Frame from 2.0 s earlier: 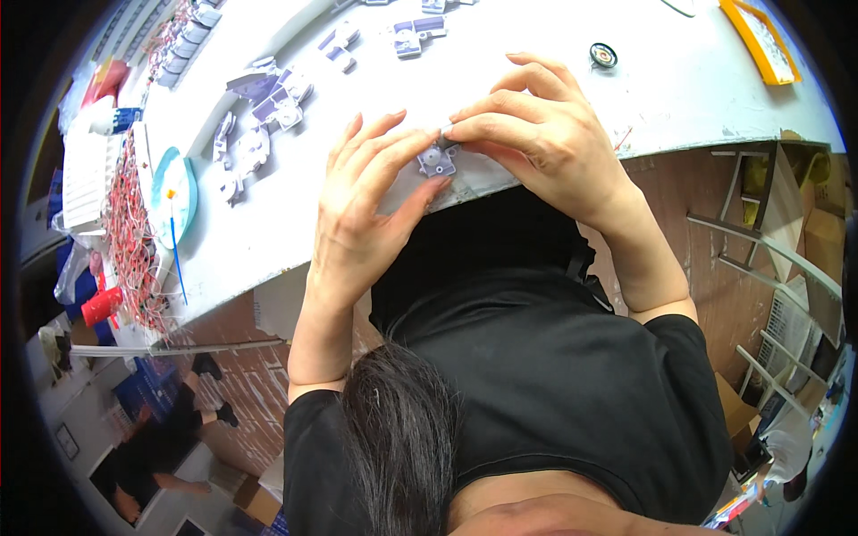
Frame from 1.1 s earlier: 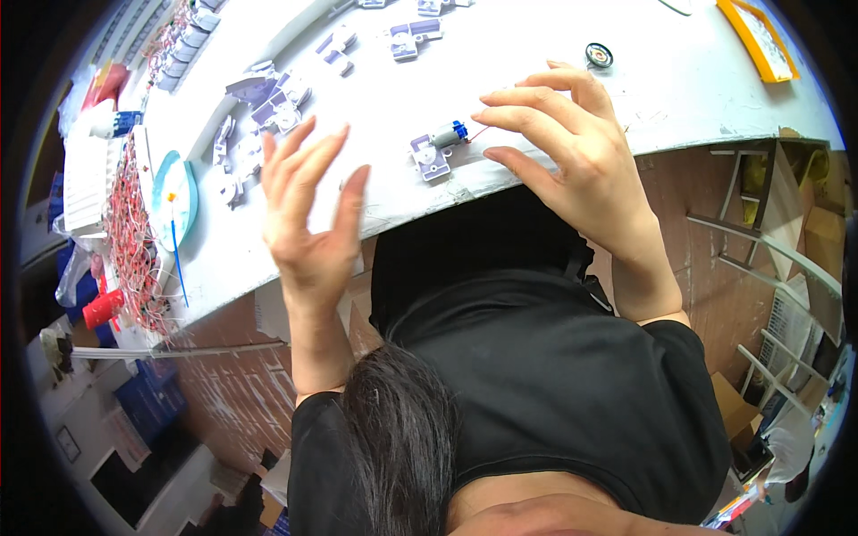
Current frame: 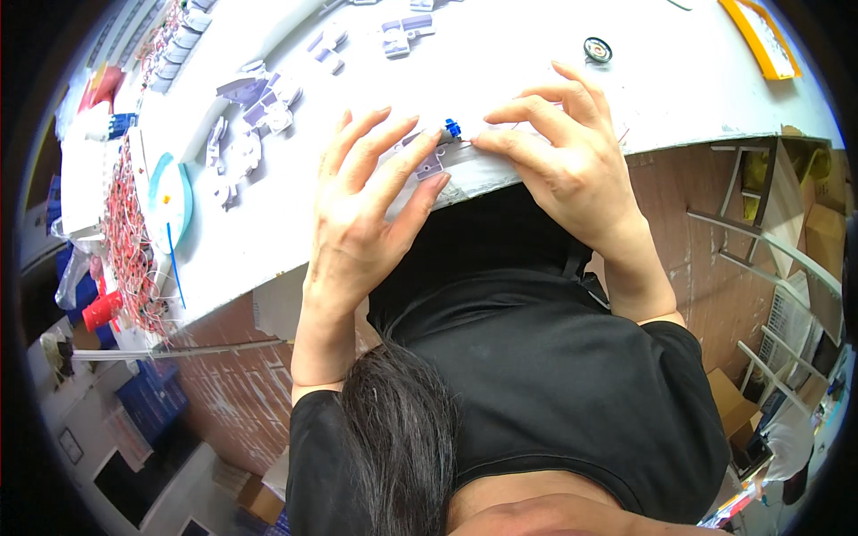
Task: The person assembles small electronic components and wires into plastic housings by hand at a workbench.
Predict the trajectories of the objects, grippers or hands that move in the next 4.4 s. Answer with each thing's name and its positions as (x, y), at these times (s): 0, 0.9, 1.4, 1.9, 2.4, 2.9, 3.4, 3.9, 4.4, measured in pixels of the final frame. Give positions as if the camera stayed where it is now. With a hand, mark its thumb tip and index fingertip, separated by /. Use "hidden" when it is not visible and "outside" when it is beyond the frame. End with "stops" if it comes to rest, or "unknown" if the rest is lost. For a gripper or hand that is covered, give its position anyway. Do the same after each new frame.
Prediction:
lavender plastic housing cover: (326, 48) (329, 48) (358, 147) (350, 166) (395, 162) (385, 150) (398, 169) (404, 171) (385, 171)
left hand: (425, 173)/(432, 126) (344, 63)/(344, 20) (369, 165)/(335, 140) (323, 200)/(326, 159) (383, 198)/(361, 157) (364, 201)/(342, 156) (368, 201)/(358, 168) (379, 201)/(376, 169) (364, 207)/(342, 168)
right hand: (506, 142)/(484, 132) (497, 151)/(485, 134) (487, 148)/(470, 131) (493, 144)/(473, 125) (485, 126)/(475, 106) (524, 119)/(535, 109) (503, 150)/(508, 142) (516, 108)/(524, 94) (525, 110)/(535, 101)

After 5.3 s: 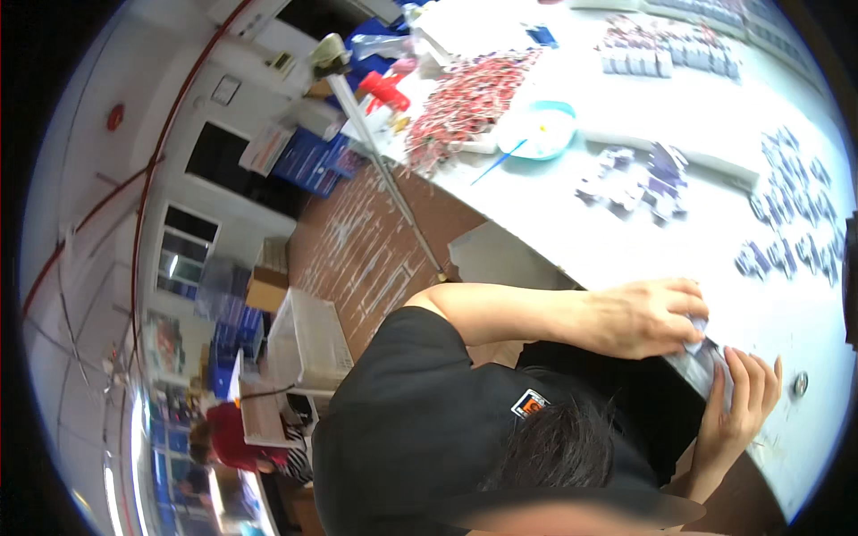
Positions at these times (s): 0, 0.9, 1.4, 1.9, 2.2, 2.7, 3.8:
lavender housing half with small motor: (700, 346) (696, 329) (705, 302) stops
lavender plastic housing cover: (696, 332) (695, 323) (704, 295) (705, 292) (708, 290) (712, 295) (703, 297)
left hand: (675, 349)/(691, 337) (674, 332)/(696, 322) (688, 303)/(709, 278) (694, 302)/(710, 277) (694, 301)/(711, 274) (691, 303)/(707, 269) (689, 290)/(706, 272)
right hand: (725, 366)/(731, 349) (715, 350)/(724, 331) (715, 317)/(727, 297) (717, 317)/(725, 298) (719, 317)/(728, 295) (719, 331)/(736, 296) (715, 326)/(725, 301)

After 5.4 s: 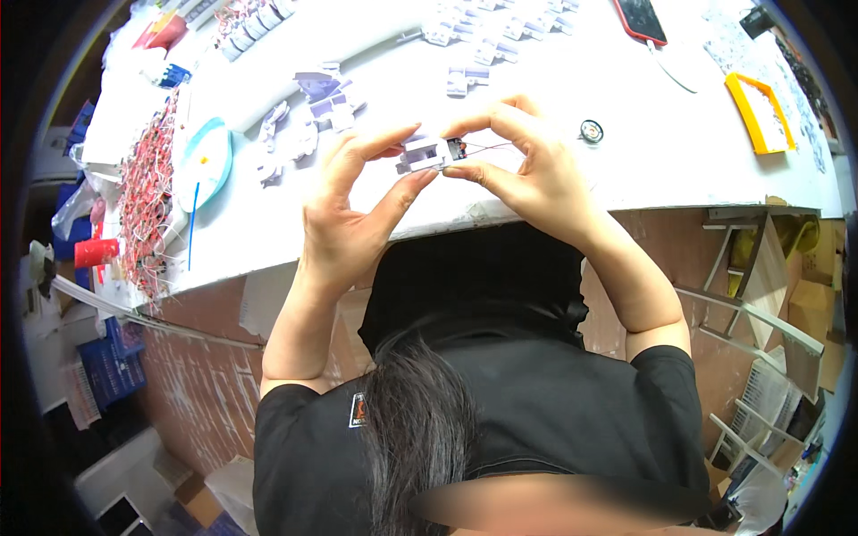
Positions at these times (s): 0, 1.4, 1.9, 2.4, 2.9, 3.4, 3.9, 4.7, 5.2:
lavender housing half with small motor: (429, 158) hidden hidden outside (216, 1) (215, 6) (212, 10) (224, 7) (217, 19)
lavender plastic housing cover: (422, 151) hidden hidden outside (213, 0) (212, 5) (209, 9) (221, 6) (214, 18)
small round black speaker with wires: (591, 130) outside outside outside (305, 1) stops
right hand: (454, 174)/(453, 135) outside outside outside (307, 2)/outside (307, 3)/outside (308, 0)/outside (308, 5)/outside (310, 6)/outside

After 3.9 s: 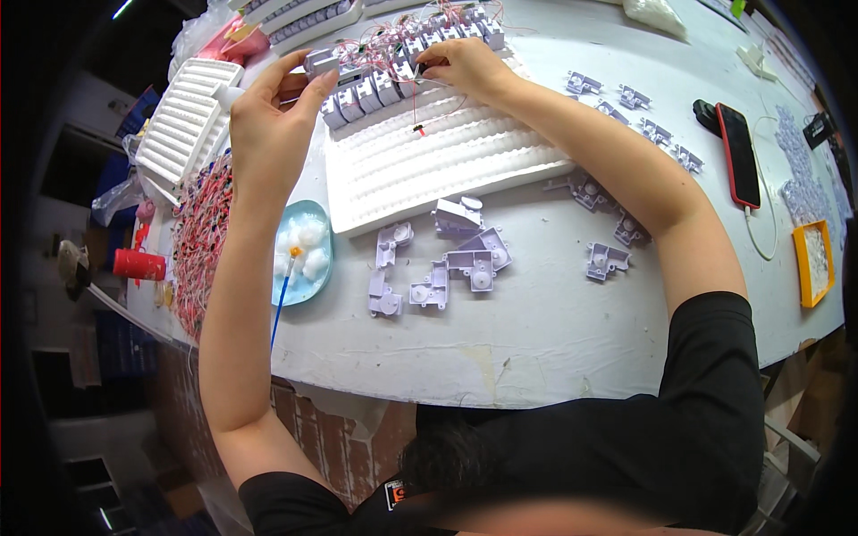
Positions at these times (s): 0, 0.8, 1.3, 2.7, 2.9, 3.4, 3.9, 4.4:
lavender housing half with small motor: (324, 64) (340, 64) (328, 76) (372, 31) (399, 48) (426, 52) (431, 53) (429, 59)
lavender plastic housing cover: (320, 62) (336, 61) (324, 74) (368, 28) (393, 45) (420, 49) hidden hidden
left hand: (331, 77)/(311, 57) (344, 78)/(328, 58) (331, 86)/(315, 67) (371, 33)/(349, 25) (395, 53)/(373, 41) (425, 61)/(400, 52) (424, 66)/(401, 65) (417, 62)/(401, 56)
right hand: (425, 73)/(417, 60) (424, 78)/(417, 66) (425, 80)/(422, 68) (427, 51)/(399, 39) (416, 44)/(397, 43) (398, 45)/(387, 49) (403, 45)/(399, 50) (428, 38)/(431, 46)

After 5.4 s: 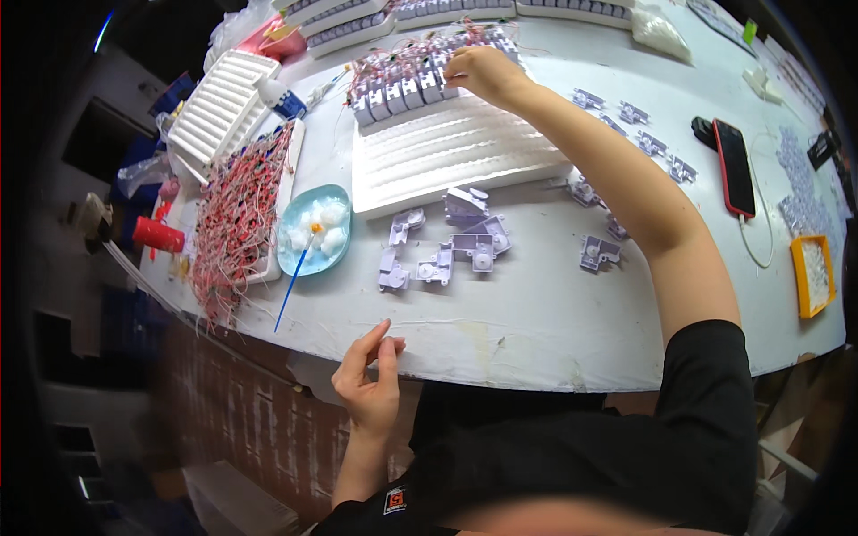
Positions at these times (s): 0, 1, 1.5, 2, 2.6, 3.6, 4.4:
left hand: (391, 341)/(388, 321) (382, 325)/(376, 304) (383, 330)/(378, 317) stops
right hand: (448, 83)/(447, 79) (512, 26)/(500, 14) (530, 68)/(531, 64) (497, 48)/(503, 47) (456, 16)/(451, 8) (496, 53)/(495, 47) (485, 61)/(503, 44)

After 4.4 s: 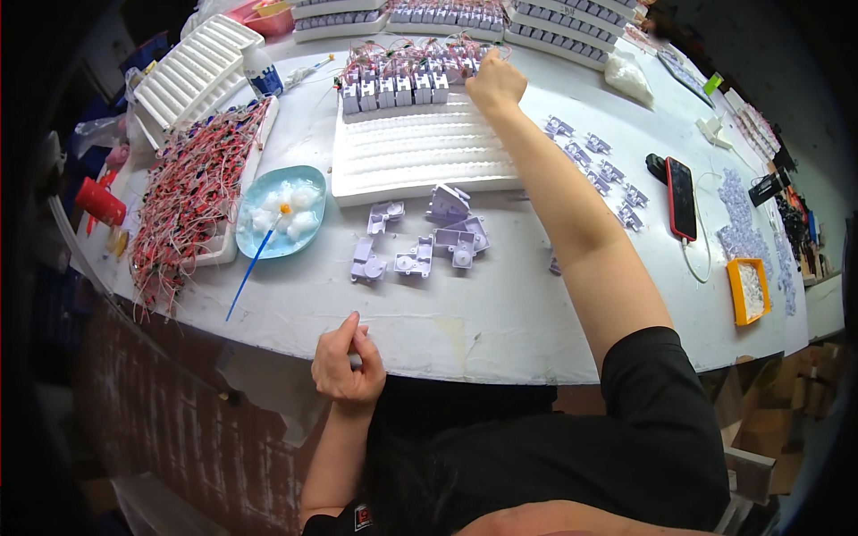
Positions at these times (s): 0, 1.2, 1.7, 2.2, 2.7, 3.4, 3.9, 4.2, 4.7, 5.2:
left hand: (353, 326)/(351, 313) (356, 328)/(355, 314) (354, 330)/(350, 316) (353, 328)/(352, 316) (355, 328)/(351, 317) (349, 329)/(349, 318) (335, 328)/(334, 312) (326, 323)/(325, 304) (466, 88)/(471, 72) (482, 71)/(493, 61)
right hand: (470, 77)/(491, 64) (490, 70)/(505, 74) (491, 69)/(506, 71) (475, 81)/(491, 83) (467, 80)/(482, 83) (515, 96)/(523, 91) (603, 267)/(601, 248) (604, 273)/(605, 254) (585, 341)/(592, 326) (579, 341)/(584, 321)

